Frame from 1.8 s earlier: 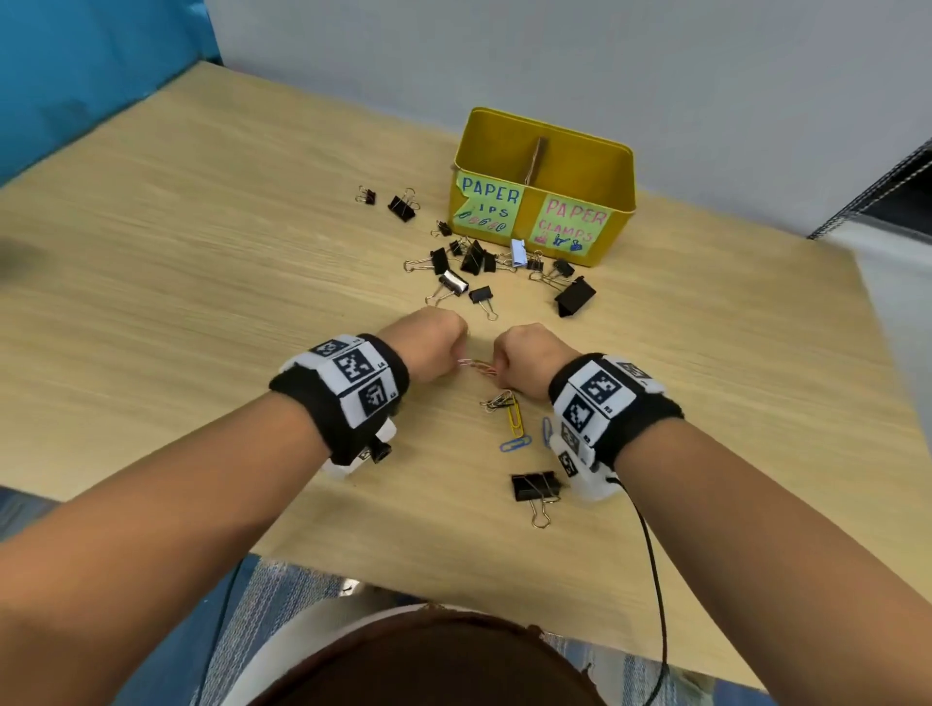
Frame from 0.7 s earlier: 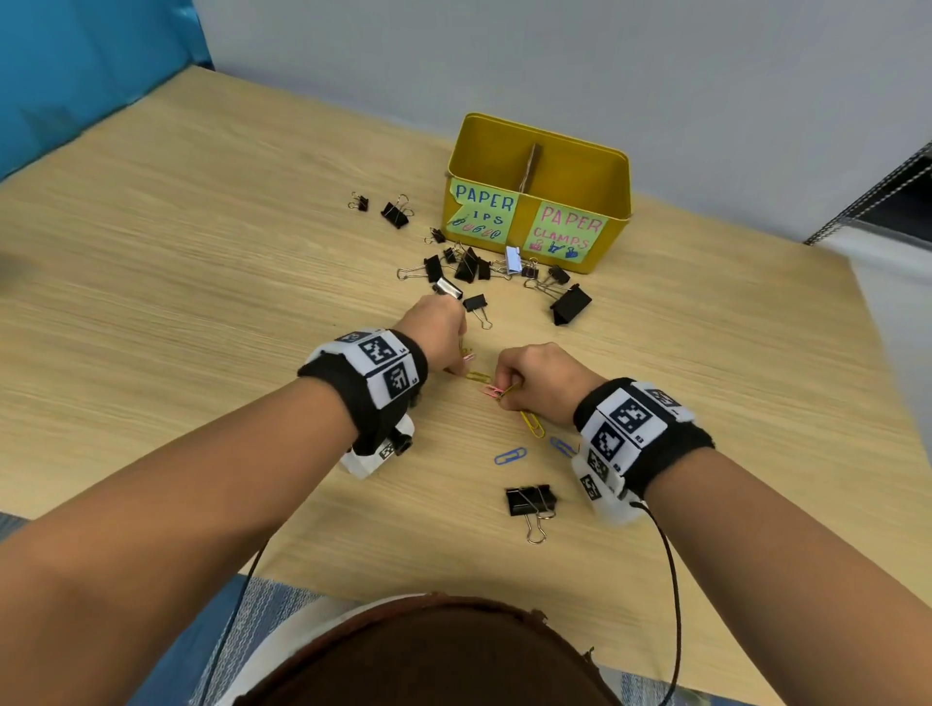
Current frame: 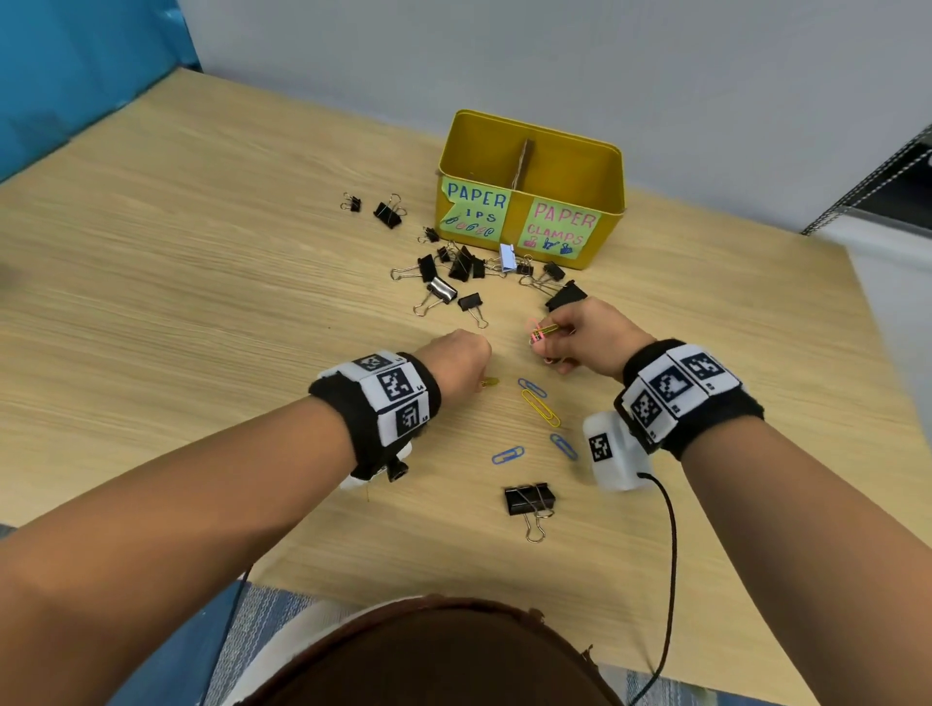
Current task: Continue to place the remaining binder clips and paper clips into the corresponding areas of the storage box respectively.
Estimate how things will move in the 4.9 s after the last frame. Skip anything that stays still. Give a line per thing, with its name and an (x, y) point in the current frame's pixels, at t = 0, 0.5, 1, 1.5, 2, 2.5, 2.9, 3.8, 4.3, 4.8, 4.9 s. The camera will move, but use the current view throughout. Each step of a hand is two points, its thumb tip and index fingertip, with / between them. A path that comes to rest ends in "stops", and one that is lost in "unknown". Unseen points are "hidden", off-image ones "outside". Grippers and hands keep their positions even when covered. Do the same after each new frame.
large black binder clip: (529, 499) (529, 499) (529, 499) (529, 499) (529, 499) (529, 499) (529, 499) (529, 499) (536, 481) hidden hidden
blue paper clip: (507, 456) (507, 456) (507, 456) (507, 456) (514, 453) (528, 461) (479, 358) hidden hidden hidden hidden
blue paper clip: (564, 447) (564, 447) (564, 447) (564, 447) (566, 447) (553, 446) (560, 363) hidden hidden hidden hidden
blue paper clip: (532, 387) (532, 387) (532, 387) (525, 388) (557, 430) hidden hidden hidden hidden hidden hidden
large yellow paper clip: (542, 409) (542, 409) (542, 409) (542, 409) (582, 452) hidden hidden hidden hidden hidden hidden
yellow-green paper clip: (453, 349) (453, 349) (453, 349) (457, 351) (512, 461) hidden hidden hidden hidden hidden hidden
pink and orange paper clips: (542, 333) (524, 131) hidden hidden hidden hidden hidden hidden hidden hidden hidden
left hand: (480, 378)/(477, 374) (467, 221)/(472, 232) (487, 182)/(496, 150) (439, 334)/(454, 344) (503, 466)/(514, 442) (514, 448)/(515, 448) (465, 356)/(467, 362) (569, 381)/(562, 336) (540, 496)/(553, 472) (477, 302)/(478, 284) (473, 305)/(468, 285)
right hand: (533, 347)/(529, 344) (509, 148)/(511, 151) (509, 181)/(503, 172) (531, 402)/(536, 386) (563, 443)/(561, 423) (565, 445)/(564, 434) (567, 375)/(559, 369) (563, 261)/(565, 256) (608, 446)/(604, 432) (577, 393)/(572, 385) (569, 362)/(566, 356)

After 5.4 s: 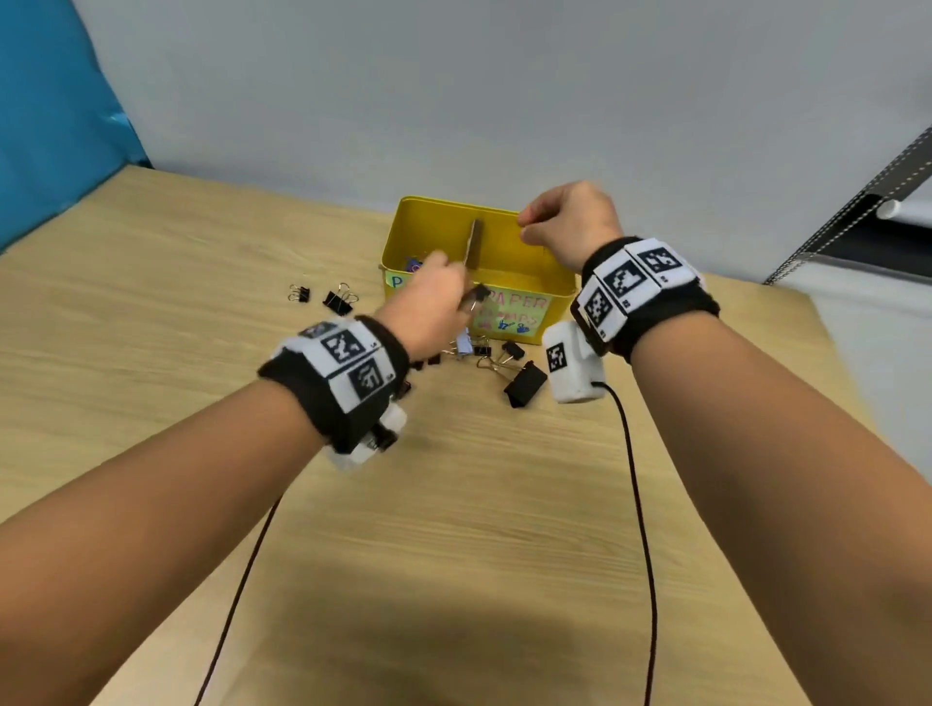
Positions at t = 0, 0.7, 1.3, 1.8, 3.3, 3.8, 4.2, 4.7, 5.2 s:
large black binder clip: (524, 384) (517, 385) (527, 420) (548, 392) (434, 371) (453, 397) (487, 276) hidden hidden
medium black binder clip: (417, 348) (417, 348) (417, 348) (417, 348) (401, 381) (400, 387) (442, 294) hidden hidden
tiny black binder clip: hidden hidden hidden hidden (468, 380) (468, 380) (468, 380) (468, 380) (433, 376)
left hand: (476, 299)/(471, 281) (469, 347)/(502, 319) (471, 361)/(494, 351) (501, 409)/(495, 383) (409, 405)/(398, 362) (410, 411)/(403, 377) (450, 323)/(445, 283) (491, 261)/(496, 202) (337, 321)/(351, 285)
right hand: (521, 230)/(516, 221) (502, 399)/(513, 340) (503, 404)/(527, 376) (532, 371)/(555, 365) (428, 396)/(420, 359) (465, 398)/(462, 392) (504, 284)/(502, 277) (544, 237)/(526, 228) (448, 373)/(440, 370)

